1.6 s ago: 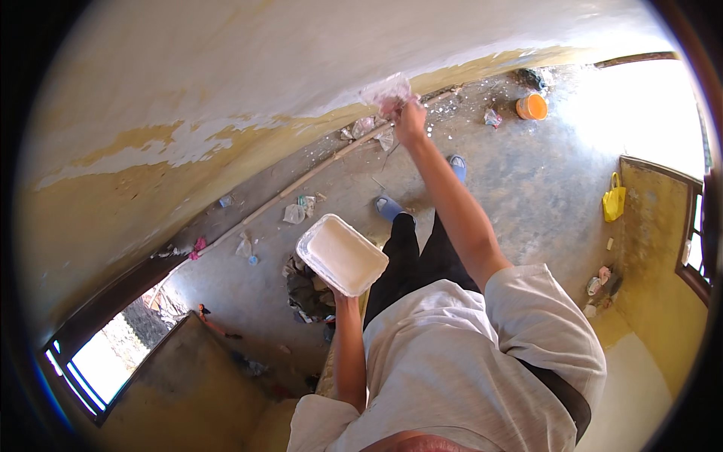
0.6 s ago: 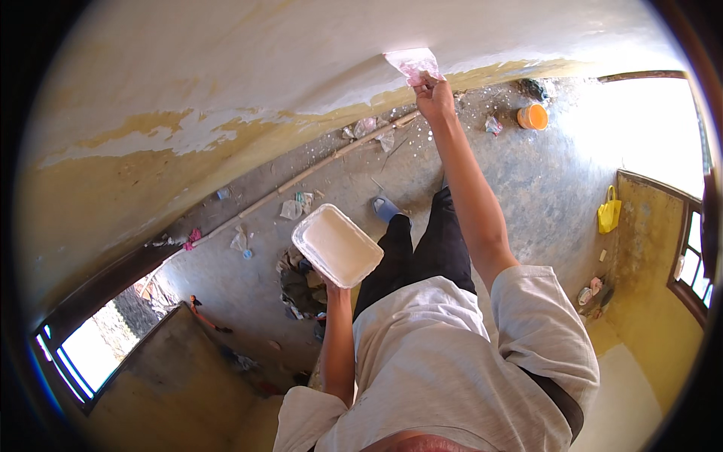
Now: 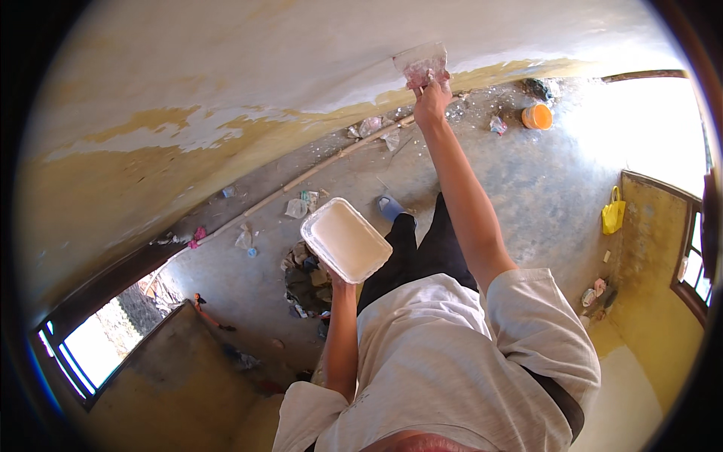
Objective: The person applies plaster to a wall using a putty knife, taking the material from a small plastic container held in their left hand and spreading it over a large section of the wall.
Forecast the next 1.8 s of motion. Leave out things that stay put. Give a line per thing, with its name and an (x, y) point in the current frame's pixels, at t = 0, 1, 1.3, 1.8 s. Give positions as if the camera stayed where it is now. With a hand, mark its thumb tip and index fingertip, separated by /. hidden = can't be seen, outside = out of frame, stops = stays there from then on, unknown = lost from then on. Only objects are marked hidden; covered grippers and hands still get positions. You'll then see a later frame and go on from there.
wide putty knife: (421, 63) (411, 57) (360, 96) (364, 222)
right hand: (430, 72)/(431, 65) (407, 71)/(409, 63) (375, 111)/(372, 105) (384, 214)/(382, 198)

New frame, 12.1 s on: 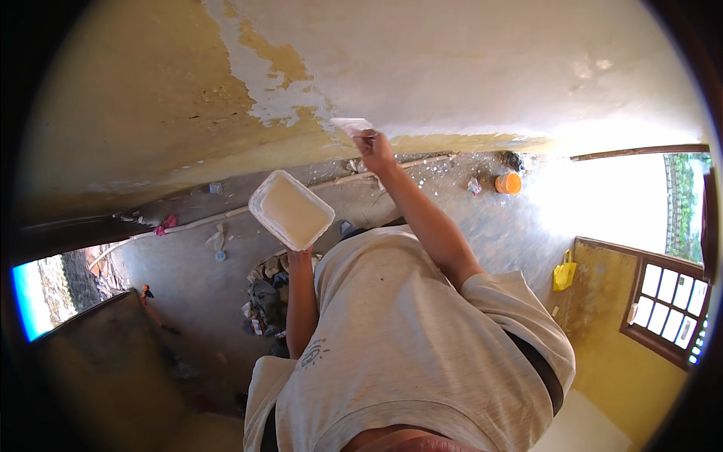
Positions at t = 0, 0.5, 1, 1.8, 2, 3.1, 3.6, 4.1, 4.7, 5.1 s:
white plastic plaster container: hidden hidden (373, 180) (411, 198) (388, 211) (314, 252) (367, 224) (390, 219) (325, 251) (311, 251)
wide putty knife: (354, 127) (503, 99) (481, 176) (500, 130) (484, 127) (344, 158) (456, 164) (477, 134) (405, 130) (351, 134)
right hand: (364, 132)/(358, 126) (509, 115)/(503, 109) (476, 175)/(475, 169) (496, 137)/(497, 133) (475, 132)/(480, 129) (357, 167)/(352, 160) (457, 173)/(457, 169) (475, 145)/(476, 141) (397, 138)/(402, 132) (344, 145)/(350, 138)

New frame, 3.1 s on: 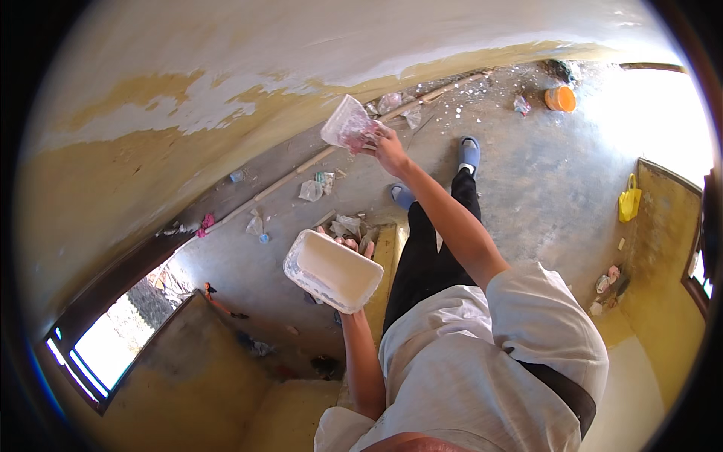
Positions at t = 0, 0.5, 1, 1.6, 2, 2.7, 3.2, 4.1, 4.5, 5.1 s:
white plastic plaster container: (333, 271) (390, 230) (420, 222) (345, 268) (330, 270) (395, 219) (420, 207) (349, 256) (335, 266) (389, 213)
wide putty knife: (348, 124) (504, 94) (522, 49) (423, 60) (353, 84) (494, 85) (530, 44) (400, 55) (321, 87) (475, 89)
left hand: (306, 266)/(321, 231) (375, 212)/(388, 182) (400, 201)/(412, 173) (329, 255)/(335, 228) (312, 260)/(319, 233) (382, 198)/(391, 171) (410, 187)/(415, 161) (328, 245)/(339, 218) (319, 256)/(321, 232) (371, 196)/(382, 169)
right hand: (369, 132)/(360, 124) (506, 107)/(506, 100) (522, 64)/(523, 58) (415, 74)/(420, 64) (348, 101)/(353, 89) (494, 98)/(495, 92) (526, 55)/(528, 47) (389, 67)/(399, 58) (322, 99)/(328, 87) (488, 98)/(478, 92)

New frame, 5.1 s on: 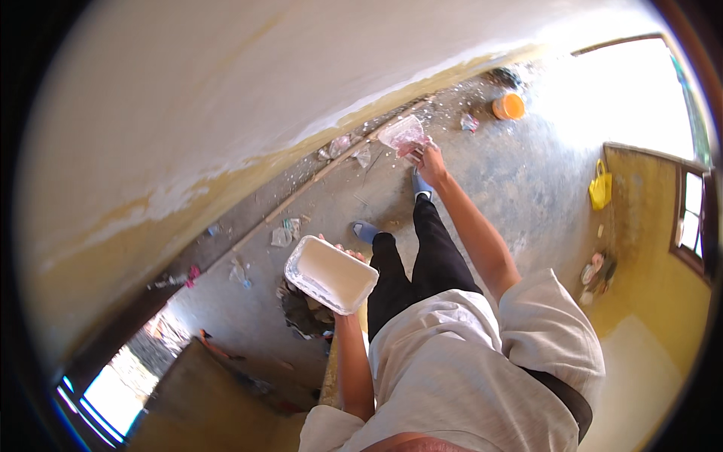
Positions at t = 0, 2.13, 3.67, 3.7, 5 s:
white plastic plaster container: (331, 275) (305, 303) (397, 243) (400, 240) (339, 281)
wide putty knife: (403, 136) (322, 119) (471, 82) (473, 78) (435, 73)
left hand: (313, 264)/(320, 237) (286, 297)/(293, 275) (378, 222)/(390, 195) (380, 220)/(393, 193) (324, 267)/(333, 241)
right hand: (417, 141)/(407, 137) (316, 133)/(321, 121) (476, 82)/(468, 82) (475, 77)/(468, 77) (435, 86)/(438, 76)

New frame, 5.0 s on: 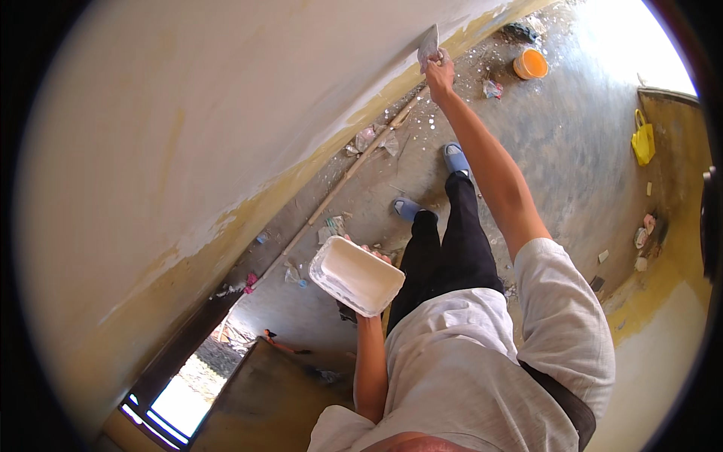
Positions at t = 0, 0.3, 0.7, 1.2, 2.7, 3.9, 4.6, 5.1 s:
white plastic plaster container: (356, 276) (343, 284) (328, 290) (330, 296) (416, 211) (351, 263) (325, 291) (330, 280)
wide putty knife: (429, 46) (394, 67) (311, 130) (301, 164) (487, 20) (438, 40) (305, 130) (338, 167)
left hand: (340, 264)/(347, 238) (325, 276)/(329, 252) (313, 288)/(312, 268) (315, 297)/(315, 276) (385, 195)/(408, 165) (333, 254)/(345, 228) (304, 287)/(312, 263) (313, 276)/(317, 252)
right hand: (432, 60)/(433, 49) (389, 85)/(389, 72) (312, 149)/(312, 138) (312, 175)/(308, 163) (502, 21)/(495, 18) (433, 49)/(433, 46) (307, 142)/(304, 135) (359, 176)/(349, 168)

